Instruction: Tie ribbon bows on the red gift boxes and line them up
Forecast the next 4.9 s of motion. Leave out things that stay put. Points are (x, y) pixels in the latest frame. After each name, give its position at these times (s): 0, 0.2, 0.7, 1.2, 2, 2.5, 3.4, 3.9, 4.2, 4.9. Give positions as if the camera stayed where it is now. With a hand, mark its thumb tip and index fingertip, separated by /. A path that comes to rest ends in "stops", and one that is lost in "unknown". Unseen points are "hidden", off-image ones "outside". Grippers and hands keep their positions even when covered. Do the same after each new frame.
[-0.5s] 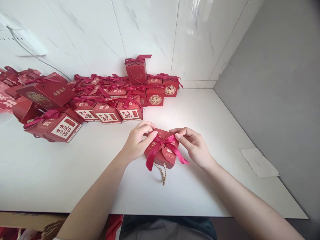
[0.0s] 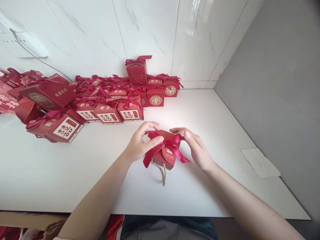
red gift box with ribbon bow and gold rope handle: (162, 149) (163, 150) (163, 150) (163, 149) (163, 149) (163, 149) (160, 149) (163, 145) (162, 130) (164, 132)
left hand: (162, 136)/(160, 133) (166, 143)/(164, 140) (167, 143)/(163, 144) (164, 145)/(163, 142) (154, 143)/(160, 140) (154, 139)/(161, 141) (156, 137)/(158, 130) (157, 161)/(163, 131) (158, 139)/(154, 120) (161, 147)/(151, 119)
right hand: (181, 133)/(175, 142) (169, 145)/(172, 146) (175, 136)/(174, 142) (174, 136)/(171, 140) (175, 137)/(171, 140) (174, 137)/(171, 140) (183, 130)/(177, 134) (179, 128)/(176, 133) (181, 132)/(175, 119) (187, 131)/(192, 113)

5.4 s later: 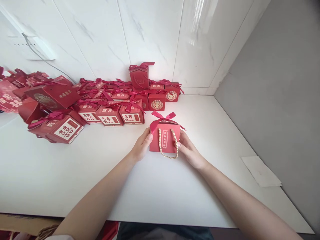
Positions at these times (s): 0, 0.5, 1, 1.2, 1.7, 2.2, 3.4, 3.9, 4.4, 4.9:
red gift box with ribbon bow and gold rope handle: (165, 137) (162, 133) (162, 124) (161, 124) (161, 126) (163, 129) (161, 128) (154, 123) (157, 125) (162, 129)
left hand: (151, 134)/(158, 128) (149, 129)/(157, 128) (144, 125)/(151, 127) (147, 127)/(153, 122) (152, 131)/(156, 127) (155, 135)/(156, 129) (164, 141)/(155, 124) (142, 123)/(149, 124) (140, 123)/(154, 125) (145, 125)/(165, 136)
right hand: (175, 142)/(173, 126) (176, 145)/(172, 126) (177, 140)/(180, 121) (177, 142)/(176, 125) (176, 143)/(175, 126) (174, 144)/(170, 129) (169, 149)/(176, 126) (178, 135)/(179, 133) (176, 142)/(174, 128) (175, 144)/(179, 123)

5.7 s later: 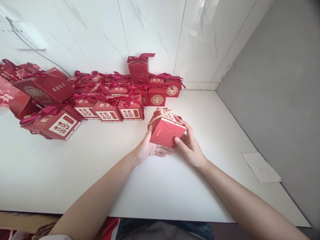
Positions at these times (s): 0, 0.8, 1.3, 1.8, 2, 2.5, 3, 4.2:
red gift box with ribbon bow and gold rope handle: (166, 129) (162, 129) (162, 138) (157, 139) (153, 142) (161, 149) (163, 150) (166, 153)
left hand: (150, 124)/(174, 138) (164, 135)/(163, 132) (140, 123)/(144, 121) (165, 153)/(160, 117) (157, 153)/(152, 114) (162, 167)/(164, 144) (168, 169)/(175, 139) (174, 179)/(187, 137)
right hand: (177, 138)/(179, 121) (187, 132)/(175, 125) (183, 131)/(177, 126) (180, 138)/(173, 129) (180, 140)/(171, 130) (185, 128)/(169, 127) (179, 129)/(162, 132) (188, 131)/(180, 130)

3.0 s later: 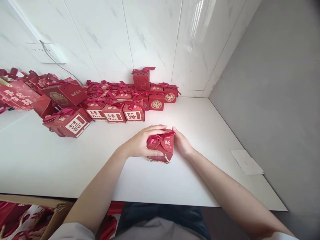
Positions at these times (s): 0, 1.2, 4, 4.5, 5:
left hand: (164, 156)/(170, 133) (168, 162)/(178, 130) unknown
right hand: (173, 126)/(160, 130) (181, 127)/(175, 127) (165, 143)/(165, 146) stops

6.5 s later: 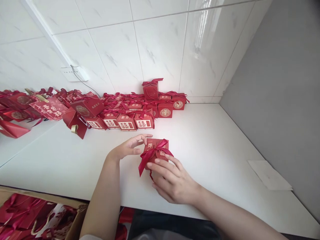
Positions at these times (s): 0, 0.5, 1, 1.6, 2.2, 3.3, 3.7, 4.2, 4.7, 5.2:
left hand: (143, 151)/(146, 146) (151, 158)/(150, 149) (150, 155)/(147, 151) (153, 141)/(151, 143) (153, 142)/(152, 138) (149, 157)/(154, 143) (153, 148)/(157, 140) (154, 144)/(157, 145) (155, 145)/(158, 145) (151, 142)/(152, 142)
right hand: (156, 183)/(155, 181) (172, 165)/(167, 147) (179, 154)/(175, 149) (172, 179)/(170, 179) (175, 170)/(175, 170) (169, 160)/(176, 167) (169, 181)/(174, 184) (177, 151)/(181, 163) (169, 179)/(177, 184) (172, 166)/(175, 175)

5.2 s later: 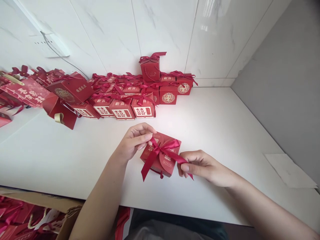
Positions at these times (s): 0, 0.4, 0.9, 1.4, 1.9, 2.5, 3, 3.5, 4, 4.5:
red gift box with ribbon bow and dark red rope handle: (162, 154) (162, 155) (162, 156) (168, 157) (168, 154) (170, 152) (171, 153) (172, 153) (173, 153) (175, 153)
left hand: (152, 135)/(154, 135) (151, 134)/(156, 134) (154, 143)/(157, 138) (157, 146)/(161, 138) (158, 142)/(162, 135) (158, 137)/(160, 128) (159, 136)/(159, 130) (160, 137)/(162, 134) (162, 139)/(161, 134) (163, 139)/(164, 137)
right hand: (182, 168)/(184, 177) (183, 155)/(189, 169) (181, 161)/(183, 168) (185, 153)/(186, 149) (180, 160)/(177, 156) (188, 153)/(182, 154) (194, 160)/(188, 171) (183, 155)/(182, 153) (188, 154)/(179, 152) (183, 152)/(180, 146)

